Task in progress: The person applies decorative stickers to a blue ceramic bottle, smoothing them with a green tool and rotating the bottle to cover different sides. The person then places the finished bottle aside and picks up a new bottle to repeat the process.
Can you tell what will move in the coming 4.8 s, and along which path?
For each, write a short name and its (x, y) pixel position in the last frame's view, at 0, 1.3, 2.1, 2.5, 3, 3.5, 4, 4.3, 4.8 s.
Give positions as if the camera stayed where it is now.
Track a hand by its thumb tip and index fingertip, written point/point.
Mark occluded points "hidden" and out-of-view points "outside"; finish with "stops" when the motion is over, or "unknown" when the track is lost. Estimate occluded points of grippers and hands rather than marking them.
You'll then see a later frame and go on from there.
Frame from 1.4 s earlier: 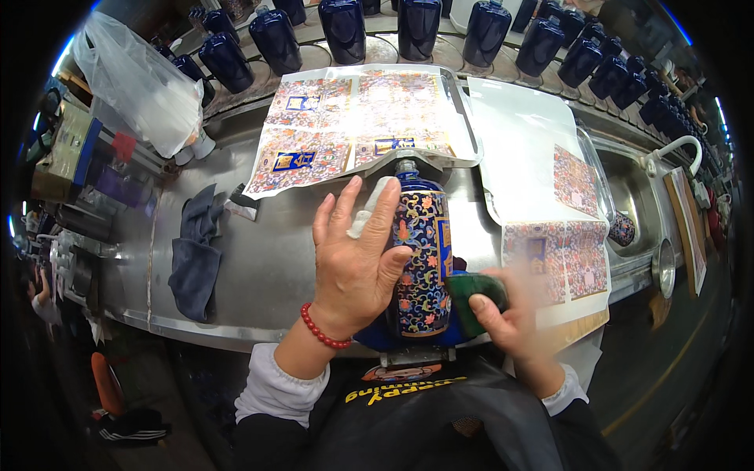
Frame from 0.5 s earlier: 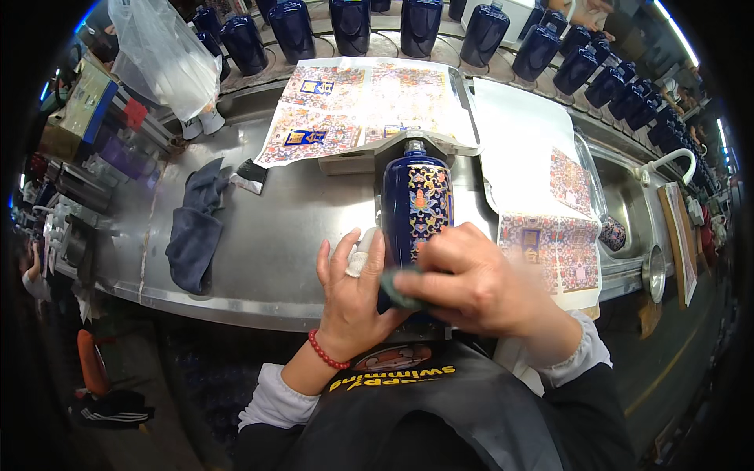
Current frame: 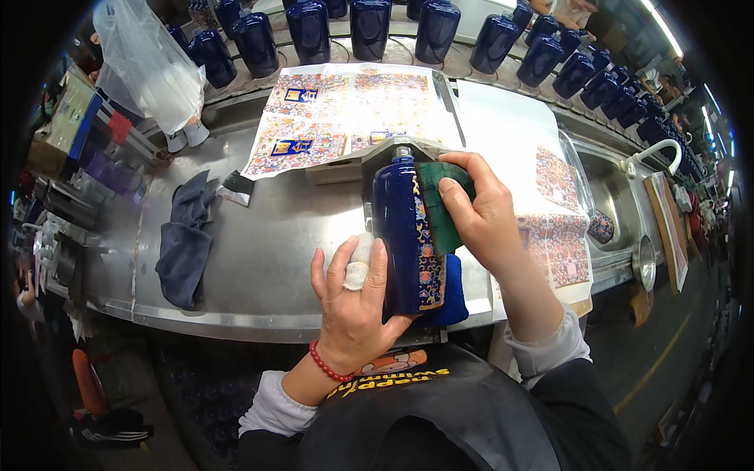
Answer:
green squeegee: (443, 205) (458, 257) (427, 304) (427, 352) (435, 246) (490, 280) (445, 313) (443, 273) (434, 216)
left hand: (414, 306)/(378, 241) (416, 302)/(377, 239) (415, 303)/(372, 237) (413, 306)/(368, 236) (408, 327)/(364, 248) (423, 306)/(436, 252) (387, 334)/(384, 303) (414, 306)/(386, 238) (416, 307)/(377, 240)
right hand: (447, 186)/(445, 168) (458, 237)/(456, 209) (437, 322)/(422, 317) (448, 332)/(435, 329) (441, 277)/(439, 262) (483, 283)/(488, 274) (451, 312)/(453, 301) (440, 270)/(440, 250) (437, 182)/(440, 183)

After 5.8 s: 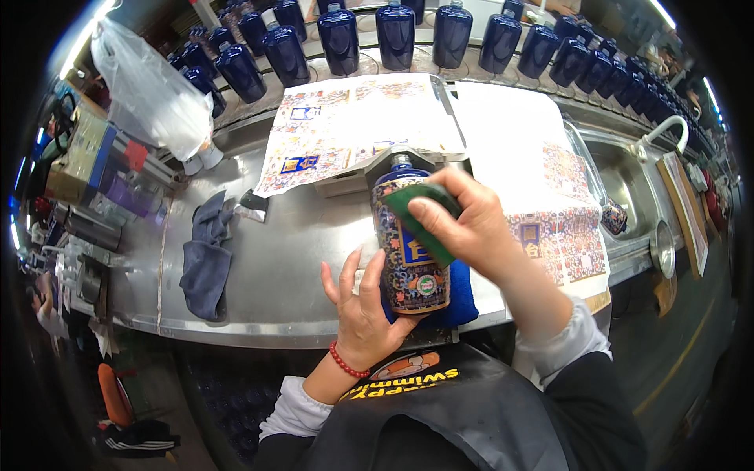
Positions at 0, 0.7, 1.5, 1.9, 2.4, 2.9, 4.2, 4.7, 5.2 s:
blue ceramic bottle: (411, 238) (400, 239) (383, 244) (382, 245) (378, 247) (381, 249) (405, 240) (409, 237) (417, 240)
floral decal sticker: (567, 172) (567, 172) (567, 172) (562, 172) (548, 142) (549, 135) hidden (610, 137) (504, 295)
left hand: (425, 310)/(381, 256) (412, 304)/(378, 247) (400, 315)/(338, 258) (398, 312)/(338, 257) (397, 313)/(337, 262) (401, 318)/(343, 263) (433, 309)/(386, 251) (430, 317)/(365, 236) (448, 275)/(407, 187)
right hand: (420, 189)/(430, 184) (545, 193)/(533, 172) (597, 171)/(592, 172) (585, 164)/(563, 154) (559, 131)/(552, 119) (558, 121)/(562, 118) (625, 166)/(627, 163) (627, 115)/(633, 112) (502, 245)/(520, 202)

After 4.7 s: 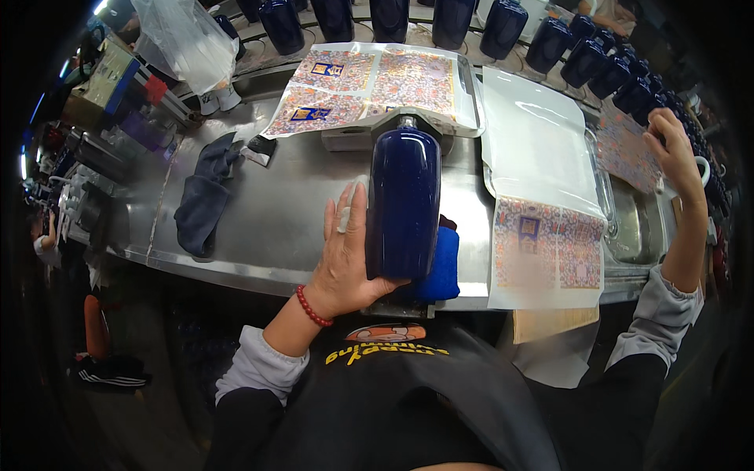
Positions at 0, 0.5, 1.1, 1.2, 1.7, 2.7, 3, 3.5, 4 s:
blue ceramic bottle: (404, 203) (411, 207) (411, 207) (411, 207) (411, 207) (413, 202) (422, 203) (431, 205) (437, 202)
green squeegee: hidden hidden hidden hidden hidden (472, 240) (471, 240) (487, 248) (484, 244)
floral decal sticker: (628, 147) (465, 251) (404, 204) (404, 203) (400, 193) (399, 206) (395, 199) (371, 194) (368, 183)
left hand: (409, 286)/(357, 189) (422, 231)/(397, 135) (379, 149)/(389, 150) (378, 151)/(388, 152) (369, 151)/(372, 152) (399, 258)/(384, 185) (407, 286)/(358, 195) (406, 281)/(397, 205) (420, 254)/(397, 175)
right hand: (651, 136)/(658, 134) (476, 196)/(504, 156) (446, 150)/(452, 156) (453, 145)/(448, 156) (451, 151)/(450, 160) (457, 200)/(441, 192) (452, 210)/(441, 200) (476, 216)/(469, 212) (475, 214)/(464, 202)

